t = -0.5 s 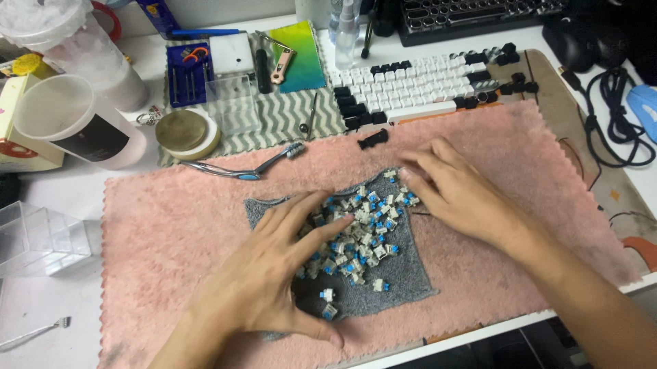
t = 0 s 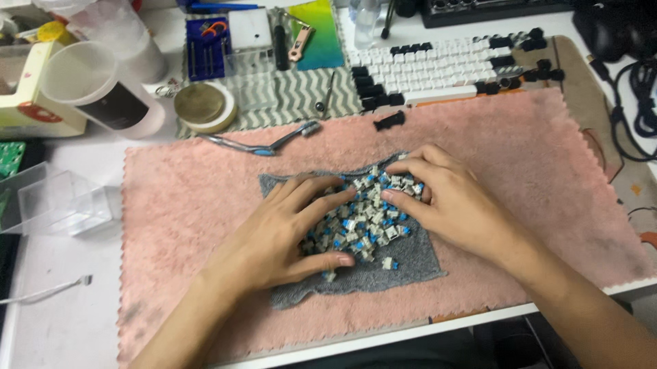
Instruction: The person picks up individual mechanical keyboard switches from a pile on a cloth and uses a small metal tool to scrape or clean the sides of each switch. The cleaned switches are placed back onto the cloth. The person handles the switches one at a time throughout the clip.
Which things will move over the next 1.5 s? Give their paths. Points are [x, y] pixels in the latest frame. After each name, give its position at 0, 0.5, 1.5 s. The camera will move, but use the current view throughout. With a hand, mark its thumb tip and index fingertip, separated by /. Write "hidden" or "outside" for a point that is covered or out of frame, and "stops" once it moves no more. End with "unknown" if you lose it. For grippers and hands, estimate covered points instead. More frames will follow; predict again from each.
white and blue keyboard switch: [423, 192] [437, 216] [450, 211]
pile of white and blue keyboard switches: [361, 218] [350, 230] [346, 243]
left hand: [352, 263]/[355, 194] [322, 306]/[315, 228] [258, 331]/[266, 303]
right hand: [386, 196]/[384, 172] [423, 180]/[400, 165] [436, 225]/[436, 208]

